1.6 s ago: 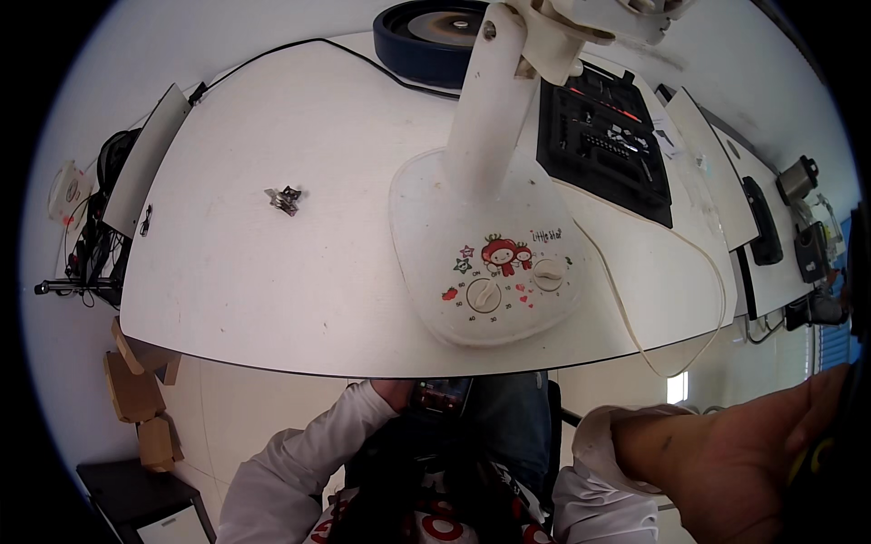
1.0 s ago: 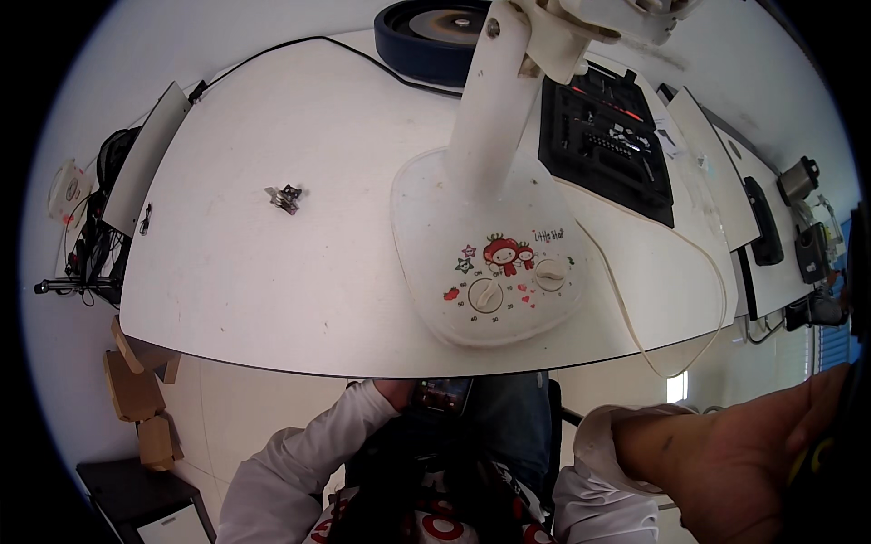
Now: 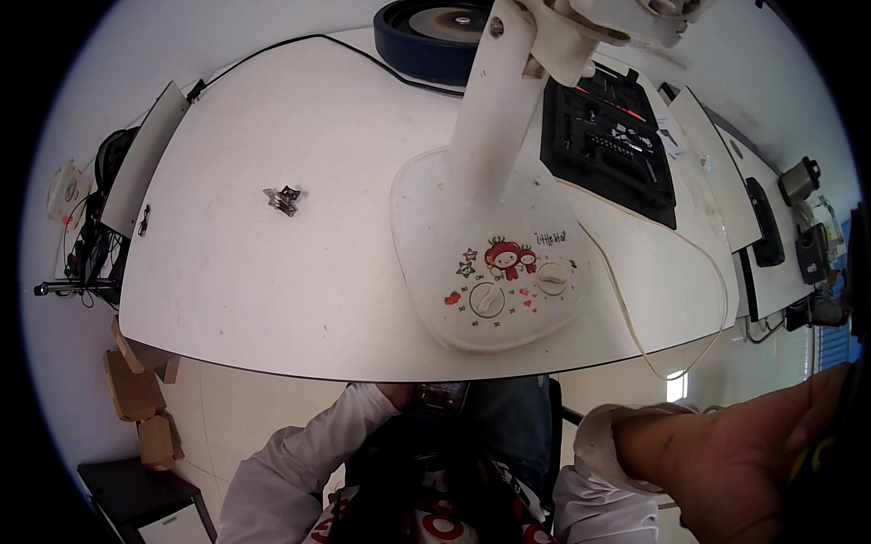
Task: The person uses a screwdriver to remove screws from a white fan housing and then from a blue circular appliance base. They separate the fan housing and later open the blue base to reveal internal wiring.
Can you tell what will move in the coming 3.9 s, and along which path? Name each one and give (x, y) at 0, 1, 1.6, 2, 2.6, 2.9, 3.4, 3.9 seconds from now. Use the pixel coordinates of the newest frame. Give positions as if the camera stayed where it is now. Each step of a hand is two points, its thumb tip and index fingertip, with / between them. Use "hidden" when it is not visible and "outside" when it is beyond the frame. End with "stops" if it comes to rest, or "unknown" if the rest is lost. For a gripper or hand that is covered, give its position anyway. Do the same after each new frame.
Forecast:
black smartphone: (438, 398) (438, 398) (417, 394) (358, 436) (372, 482) hidden hidden hidden
left hand: (425, 333)/(449, 325) (418, 334)/(444, 332) (413, 338)/(443, 345) (360, 458)/(365, 415) (377, 503)/(375, 462) (389, 483)/(392, 440) (381, 472)/(390, 437) (359, 476)/(377, 450)

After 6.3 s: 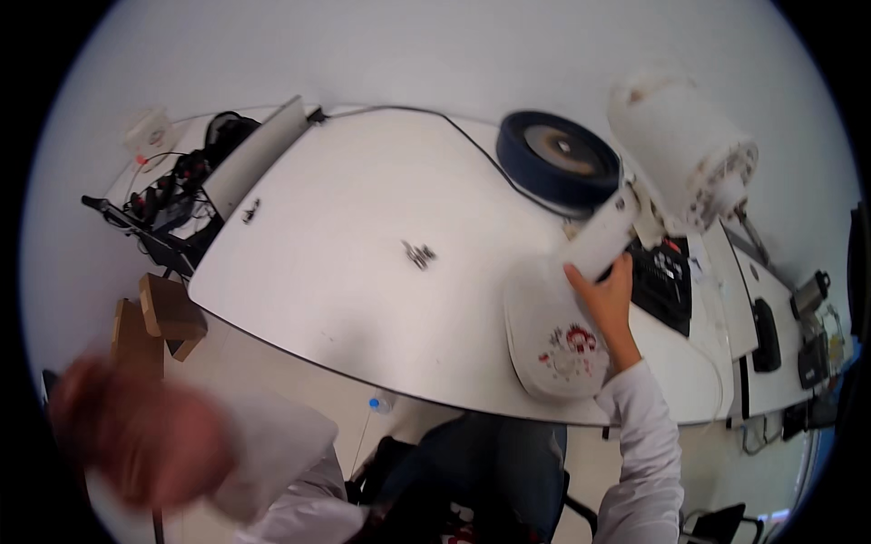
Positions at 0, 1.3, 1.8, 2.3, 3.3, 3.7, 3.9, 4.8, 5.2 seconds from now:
white desk fan without blades: (596, 258) (440, 127) (418, 104) (409, 115) stops
blue circular appliance base: (558, 160) (558, 160) (558, 160) (558, 160) (558, 160) (558, 160) (610, 177) (609, 189) (609, 208)
black and yellow screwdriver: hidden (473, 110) (455, 94) (686, 255) (674, 251) (658, 188) (652, 195) (623, 204) (610, 227)
small metal component: (419, 254) (384, 227) (387, 241) (394, 274) hidden hidden (556, 327) (461, 177) (446, 166)
white power cord with plug: (664, 422) (664, 422) (664, 422) (664, 422) (559, 270) (515, 212) (512, 209) (490, 165) (473, 178)
left hand: (184, 538)/(134, 539) (394, 221)/(385, 210) (400, 235)/(392, 218) (417, 269)/(419, 253) (523, 289)/(551, 275) (476, 228)/(493, 206) (561, 313)/(586, 296) (469, 182)/(457, 168) (456, 171)/(446, 160)
right hand: (567, 270)/(599, 244) (423, 140)/(459, 123) (407, 124)/(444, 99) (653, 311)/(674, 264) (644, 303)/(651, 270) (626, 222)/(640, 195) (620, 223)/(633, 203) (618, 238)/(615, 218) (611, 261)/(607, 242)

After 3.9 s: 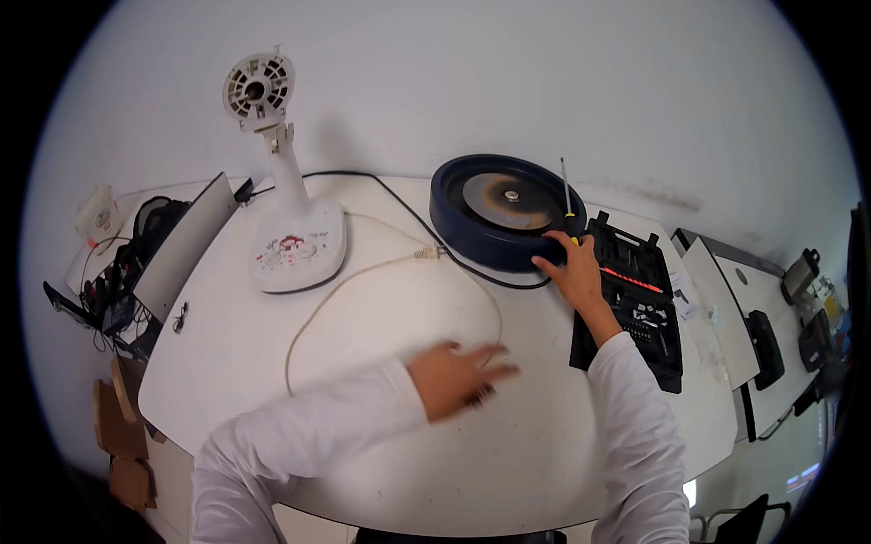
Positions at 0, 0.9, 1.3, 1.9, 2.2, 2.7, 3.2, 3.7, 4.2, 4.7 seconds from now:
blue circular appliance base: (508, 211) (508, 228) (505, 255) (478, 328) (472, 367) (474, 415) stops
black and yellow screwdriver: (570, 216) (531, 239) (511, 277) (465, 393) (473, 452) (518, 510) (584, 441) (513, 434) (491, 427) (498, 415)
small metal component: (479, 396) (355, 243) (339, 234) (331, 285) (327, 322) (322, 415) (315, 405) (310, 396) stops
white power cord with plug: (395, 279) (373, 228) (360, 244) (300, 296) stops
left hand: (469, 390)/(498, 364) (358, 249)/(344, 237) (342, 240)/(333, 229) (370, 271)/(374, 272) (365, 305)/(367, 295) (347, 391)/(351, 363) (340, 356)/(352, 356) (356, 392)/(356, 352) stops
right hand: (536, 259)/(549, 231) (532, 282)/(524, 259) (519, 319)/(510, 297) (489, 448)/(471, 415) (492, 506)/(474, 477) outside/(517, 532) (633, 488)/(656, 438) (587, 444)/(634, 344) (558, 422)/(596, 344) (569, 390)/(590, 333)

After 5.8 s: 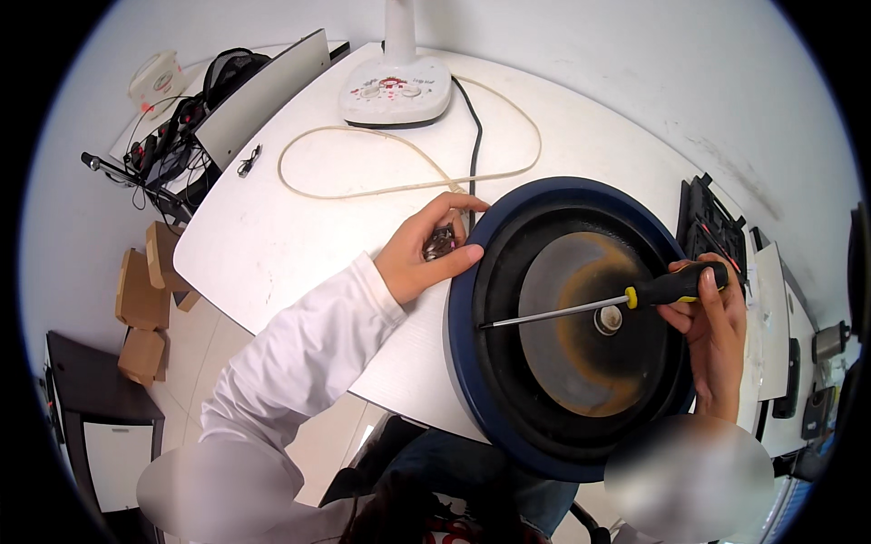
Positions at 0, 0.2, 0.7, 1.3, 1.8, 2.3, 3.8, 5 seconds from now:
black and yellow screwdriver: (634, 296) (632, 296) (642, 291) (652, 256) (674, 234) (676, 229) (576, 206) (626, 246)
small metal component: (440, 241) (438, 243) (439, 244) (435, 243) (433, 243) (433, 241) (429, 226) (422, 298)
left hand: (479, 256)/(485, 213) (482, 254)/(482, 208) (483, 246)/(485, 204) (482, 246)/(486, 204) (482, 245)/(489, 204) (482, 243)/(487, 202) (455, 229)/(444, 195) (446, 288)/(493, 260)
right hand: (712, 267)/(699, 255) (709, 268)/(694, 257) (718, 268)/(700, 252) (772, 208)/(760, 159) (768, 179)/(747, 133) (767, 162)/(740, 120) (824, 164)/(737, 36) (740, 154)/outside

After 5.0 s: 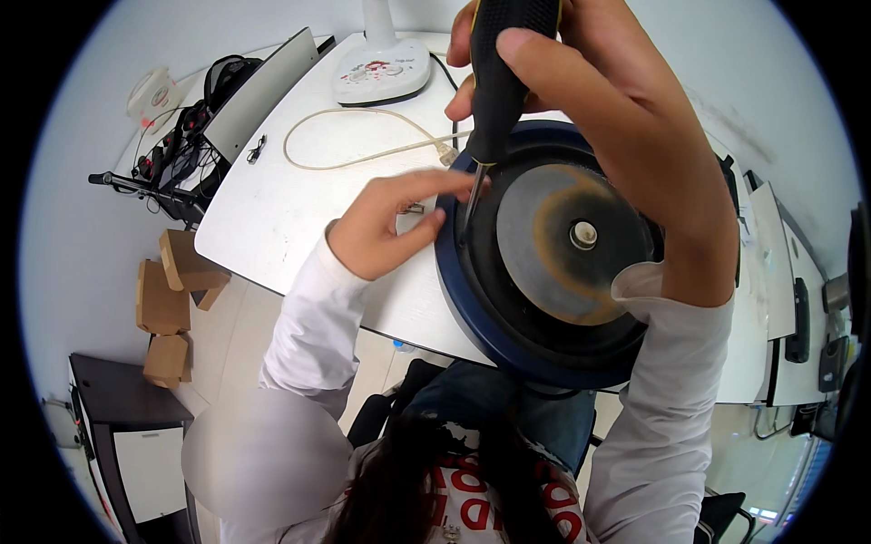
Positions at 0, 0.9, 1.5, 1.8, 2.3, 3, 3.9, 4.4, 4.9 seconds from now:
black and yellow screwdriver: (497, 102) (489, 94) (507, 103) (506, 102) (523, 106) (510, 124) (512, 121) (501, 106) (520, 103)
left hand: (437, 215)/(473, 186) (460, 228)/(466, 210) (464, 230)/(470, 212) (466, 227)/(471, 209) (468, 224)/(482, 205) (465, 230)/(483, 214) (507, 120)/(535, 67) stops
right hand: (528, 31)/outside (510, 33)/outside (519, 37)/outside (543, 34)/outside (535, 29)/outside (501, 61)/outside (537, 38)/outside (489, 53)/outside (560, 3)/outside

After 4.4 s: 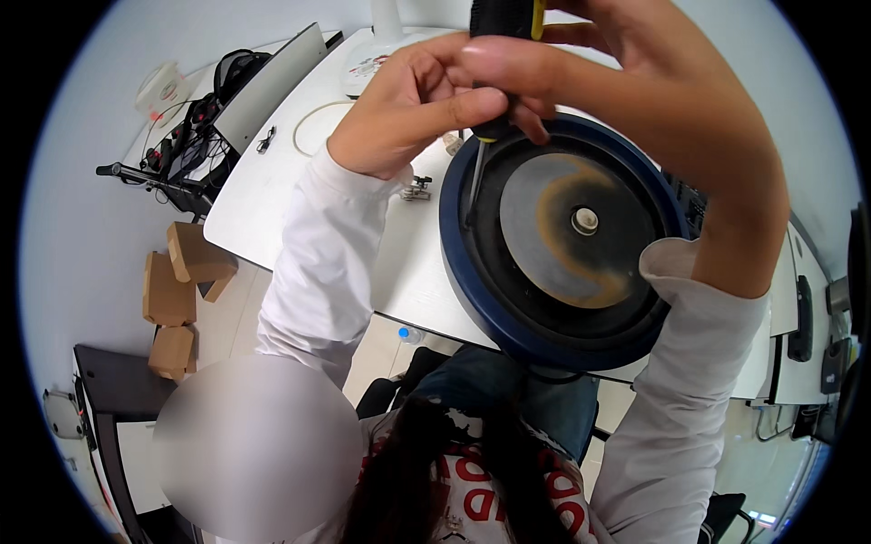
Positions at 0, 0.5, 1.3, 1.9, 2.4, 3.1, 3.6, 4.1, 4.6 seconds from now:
black and yellow screwdriver: (495, 88) (512, 86) (508, 87) (515, 113) (527, 116) (501, 120) (550, 128) (576, 118) (662, 54)
left hand: (505, 103)/(532, 66) (505, 100)/(529, 62) (531, 80)/(528, 41) (505, 100)/(543, 83) (519, 118)/(548, 93) (504, 165)/(518, 120) (454, 218)/(453, 204) (459, 220)/(452, 212) (480, 159)/(467, 153)
right hand: (479, 40)/outside outside (528, 19)/(529, 2) (608, 62)/(565, 33) (612, 78)/(572, 51) (516, 99)/outside (580, 106)/(559, 8) (589, 86)/outside unknown

